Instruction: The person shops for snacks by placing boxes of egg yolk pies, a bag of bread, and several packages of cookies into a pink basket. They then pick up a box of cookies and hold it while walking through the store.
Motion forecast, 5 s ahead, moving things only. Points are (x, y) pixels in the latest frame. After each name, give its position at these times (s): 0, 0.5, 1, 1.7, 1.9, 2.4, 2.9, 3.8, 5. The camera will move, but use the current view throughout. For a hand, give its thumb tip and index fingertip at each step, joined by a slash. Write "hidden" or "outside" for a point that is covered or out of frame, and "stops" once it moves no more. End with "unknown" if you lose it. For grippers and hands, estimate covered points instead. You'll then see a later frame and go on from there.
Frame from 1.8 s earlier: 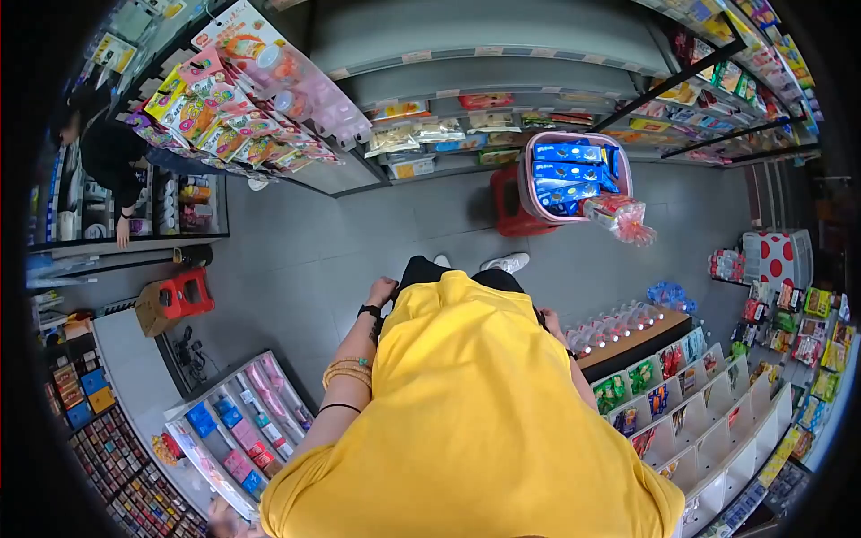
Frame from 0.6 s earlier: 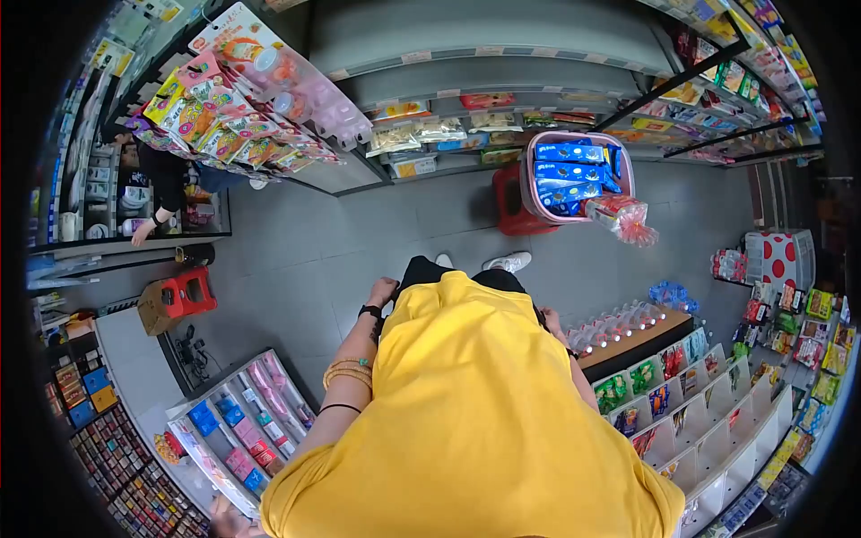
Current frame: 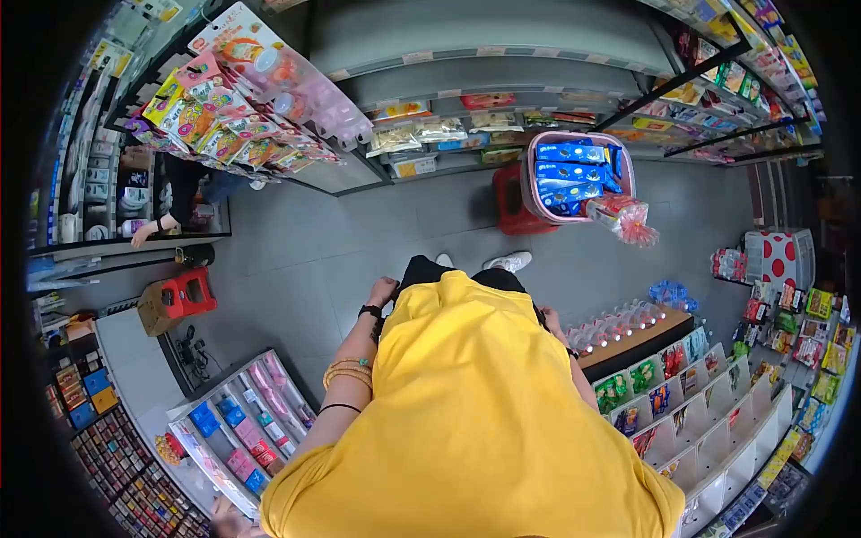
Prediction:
left hand: (398, 281)/(395, 286) (398, 280)/(395, 284) (396, 284)/(391, 286) (403, 262)/(400, 264) (398, 267)/(395, 268) (403, 282)/(397, 283) (425, 262)/(419, 263) (403, 269)/(398, 268) (416, 256)/(409, 259)
right hand: (535, 307)/(532, 307) (535, 306)/(532, 308) (536, 311)/(533, 311) (545, 321)/(544, 324) (553, 313)/(550, 314) (558, 329)/(555, 329) (540, 363)/(537, 364) (547, 336)/(544, 337) (549, 336)/(546, 340)

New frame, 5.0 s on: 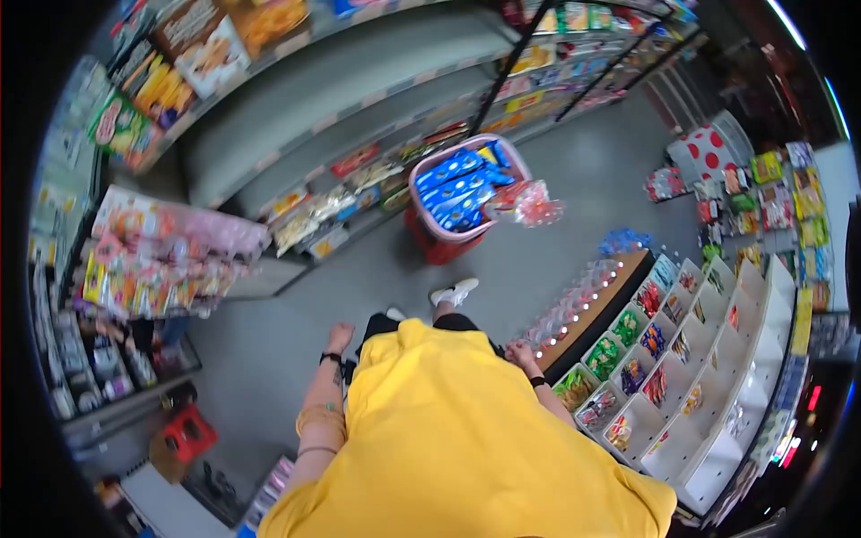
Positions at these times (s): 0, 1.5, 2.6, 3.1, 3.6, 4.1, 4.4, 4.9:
left hand: (353, 326)/(350, 331) (357, 302)/(348, 299) (355, 323)/(351, 329) (356, 329)/(354, 334) stops

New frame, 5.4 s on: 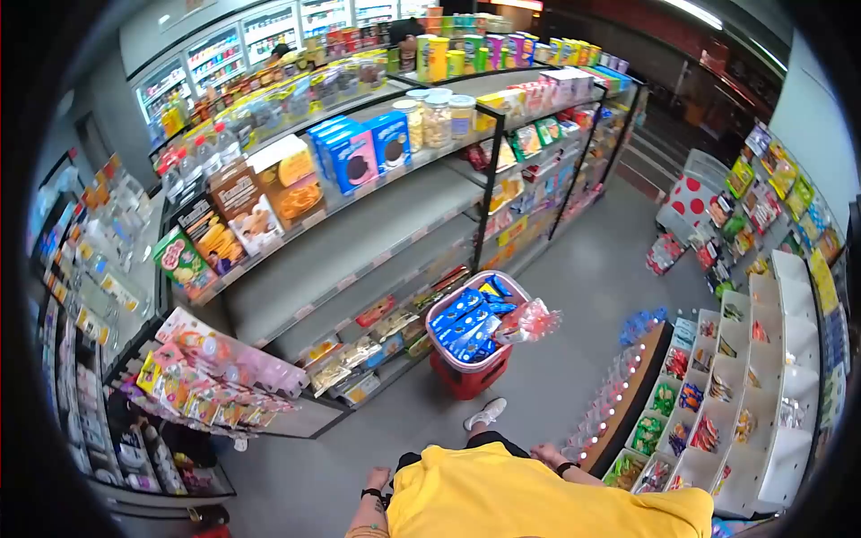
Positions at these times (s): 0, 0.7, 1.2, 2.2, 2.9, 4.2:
left hand: (389, 469)/(388, 474) (397, 484)/(395, 490) (399, 495)/(399, 498) (424, 459)/(422, 460) (460, 489)/(459, 492) (431, 426)/(429, 429)
right hand: (529, 449)/(530, 452) (535, 436)/(534, 440) (558, 468)/(557, 471) (564, 432)/(562, 434) (553, 350)/(549, 351) (553, 299)/(551, 298)

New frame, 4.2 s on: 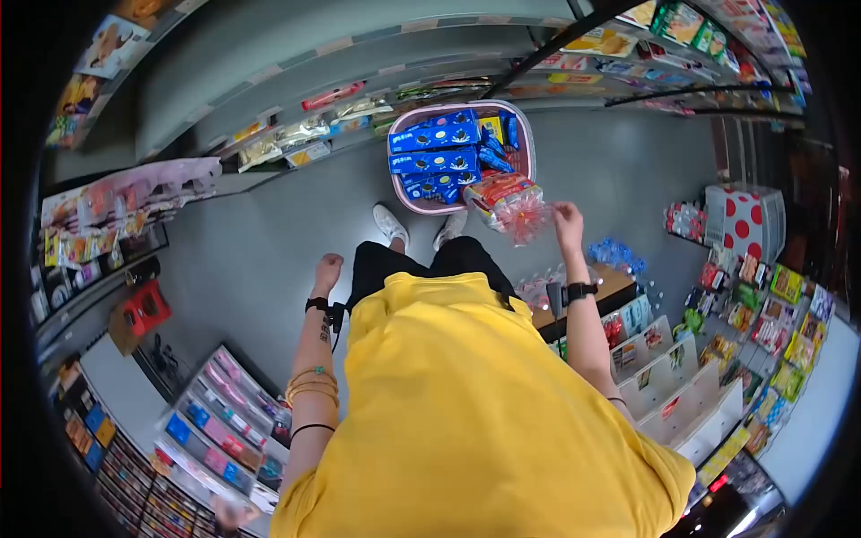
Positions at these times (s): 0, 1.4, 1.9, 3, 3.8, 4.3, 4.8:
bunch of small blue cookie packs: (492, 152) (528, 141) (535, 215) (465, 221) (468, 227) (497, 230) (502, 212)
left hand: (339, 257)/(338, 257) (350, 302)/(348, 302) (494, 237)/(485, 193) (446, 231)/(425, 203) (440, 228)/(429, 199) (440, 231)/(437, 187) (463, 226)/(441, 182)
right hand: (556, 210)/(555, 206) (526, 145)/(516, 128) (537, 221)/(494, 211) (473, 191)/(446, 180) (468, 234)/(469, 199) (476, 232)/(476, 203) (473, 231)/(473, 187)

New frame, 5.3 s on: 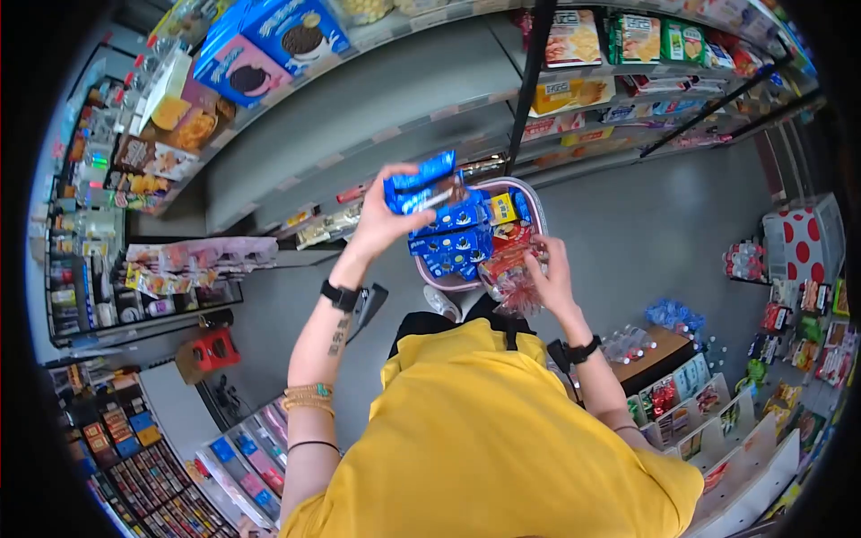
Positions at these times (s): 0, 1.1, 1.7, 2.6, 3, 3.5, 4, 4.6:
bunch of small blue cookie packs: (424, 186) (488, 73) stops
left hand: (434, 215)/(418, 173) (493, 93)/(488, 60) (491, 87)/(484, 59) (365, 317)/(363, 320) (381, 315)/(375, 314) (386, 369)/(382, 373) (396, 383)/(394, 387) (396, 378)/(393, 381)
right hand: (529, 259)/(539, 237) (578, 329)/(591, 321) (570, 318)/(581, 309) (652, 448)/(598, 441) (637, 312)/(598, 284) (517, 217)/(514, 203) stops

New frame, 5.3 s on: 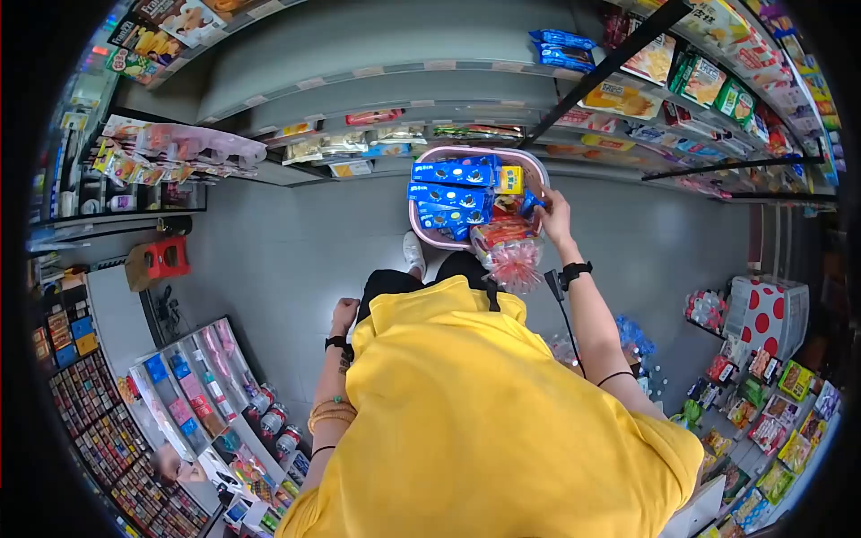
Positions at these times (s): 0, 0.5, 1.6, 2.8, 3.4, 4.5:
single small blue cookie pack: (533, 203) (538, 222) (471, 202) (581, 25) (587, 40) (596, 42)
left hand: (357, 300)/(354, 303) (358, 298)/(355, 301) (377, 225)/(376, 206) (576, 34)/(571, 21) (579, 43)/(577, 27) (549, 109)/(556, 94)
right hand: (539, 209)/(542, 184) (548, 232)/(542, 213) (488, 224)/(504, 206) (554, 295)/(570, 287) (543, 318)/(558, 312) (536, 302)/(554, 293)

